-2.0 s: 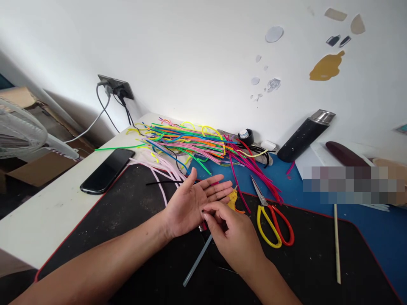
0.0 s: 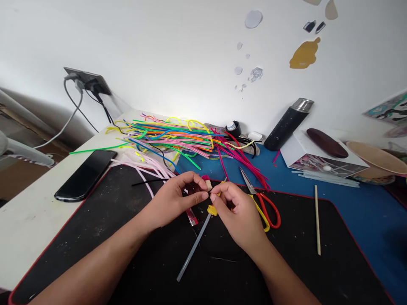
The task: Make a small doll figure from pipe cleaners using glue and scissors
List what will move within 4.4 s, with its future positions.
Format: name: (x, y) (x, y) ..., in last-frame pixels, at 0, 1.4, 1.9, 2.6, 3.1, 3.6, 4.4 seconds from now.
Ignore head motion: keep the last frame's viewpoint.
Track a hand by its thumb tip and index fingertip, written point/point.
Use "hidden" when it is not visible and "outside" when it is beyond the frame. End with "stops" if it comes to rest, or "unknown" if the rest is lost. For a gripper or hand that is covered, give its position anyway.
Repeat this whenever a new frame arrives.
left hand: (211, 193)/(207, 192) (208, 193)/(207, 196) (208, 196)/(206, 199) (203, 179)/(194, 182) (201, 179)/(194, 182) (200, 176)/(195, 180) (195, 174)/(192, 177)
right hand: (214, 195)/(212, 198) (213, 196)/(211, 199) (212, 197)/(211, 199) (225, 185)/(223, 187) (225, 184)/(223, 187) (212, 191)/(207, 176) (209, 188)/(203, 176)

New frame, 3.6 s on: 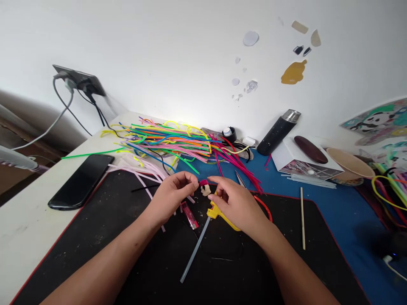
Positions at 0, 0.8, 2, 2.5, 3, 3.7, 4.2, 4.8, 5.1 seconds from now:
pink and cream pipe cleaner doll: (205, 187) (204, 187) (221, 188) (196, 245) (187, 277) (192, 271) (209, 193) (204, 188) (204, 190)
left hand: (203, 183)/(197, 185) (199, 181)/(195, 184) (205, 190)/(201, 193) (203, 184)/(197, 187) (200, 182)/(196, 184) (204, 185)/(199, 186) (201, 181)/(197, 187) (198, 180)/(195, 183) (200, 180)/(196, 183)
right hand: (212, 196)/(207, 181) (208, 192)/(202, 180) (221, 198)/(223, 177) (218, 195)/(218, 191) outside/(185, 258) (192, 282)/(196, 270) (207, 202)/(213, 197) (205, 197)/(212, 188) (203, 199)/(211, 190)

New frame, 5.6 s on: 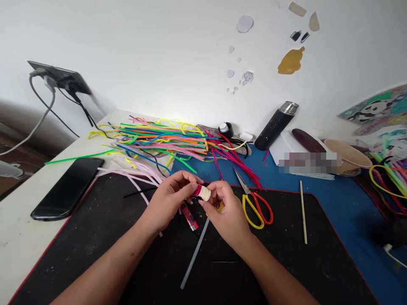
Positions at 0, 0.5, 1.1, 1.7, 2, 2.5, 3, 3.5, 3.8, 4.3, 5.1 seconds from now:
pink and cream pipe cleaner doll: (202, 192) (201, 190) (202, 198) (202, 201) (204, 196) (210, 189) stops
tiny black pipe cleaner piece: hidden hidden hidden hidden (196, 184) (205, 194) stops
left hand: (199, 182)/(195, 185) (197, 179)/(192, 183) (202, 186)/(196, 188) (204, 190)/(198, 191) (197, 183)/(193, 187) (207, 194)/(200, 197) (208, 196)/(201, 198) (205, 197)/(201, 198) (203, 198)/(201, 199) stops
right hand: (203, 201)/(208, 190) (207, 198)/(210, 185) (207, 198)/(201, 199) (206, 201)/(198, 204) (210, 198)/(204, 203) (215, 193)/(209, 194) (214, 193)/(208, 196) stops

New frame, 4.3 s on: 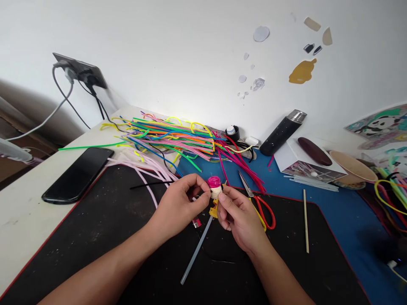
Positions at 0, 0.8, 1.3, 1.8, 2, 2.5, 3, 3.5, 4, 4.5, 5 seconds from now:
pink and cream pipe cleaner doll: (215, 187) (215, 187) (215, 187) (215, 187) (215, 188) (215, 188) (215, 187) (217, 181) (210, 183) (209, 180) (213, 176)
tiny black pipe cleaner piece: (211, 191) (211, 192) (210, 191) (210, 192) (210, 192) (210, 192) (211, 192) hidden hidden hidden (206, 185)
left hand: (208, 194)/(207, 195) (208, 195)/(206, 196) (209, 194)/(206, 196) (209, 194)/(206, 196) (210, 194)/(207, 196) (210, 194)/(207, 196) (209, 194)/(206, 196) (208, 186)/(202, 188) (206, 184)/(201, 186) (207, 184)/(201, 186) (207, 187)/(202, 188)
right hand: (220, 191)/(212, 193) (219, 191)/(212, 194) (218, 193)/(212, 194) (217, 192)/(212, 194) (218, 192)/(212, 194) (218, 193)/(211, 194) (220, 193)/(212, 193) (219, 185)/(218, 184) (209, 187)/(211, 183) (213, 184)/(210, 185) (208, 186)/(206, 187)

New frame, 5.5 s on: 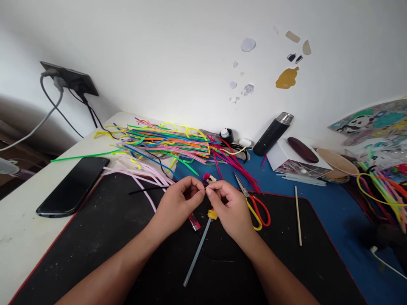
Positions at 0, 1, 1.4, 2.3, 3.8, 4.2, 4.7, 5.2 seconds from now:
red and yellow scissors: (251, 200) (251, 200) (251, 200) (251, 200) (248, 201) (250, 203) (254, 211) (266, 216)
left hand: (207, 191)/(203, 193) (206, 193)/(206, 195) (206, 193)/(207, 195) (210, 193)/(205, 195) (212, 195)/(204, 195) (212, 195)/(203, 195) (212, 197)/(204, 195) (216, 204)/(209, 201)
right hand: (208, 189)/(207, 194) (212, 191)/(208, 195) (212, 191)/(209, 196) (213, 192)/(209, 195) (254, 215)/(251, 199) (254, 216)/(249, 203) (254, 221)/(252, 213) (260, 222)/(256, 212)

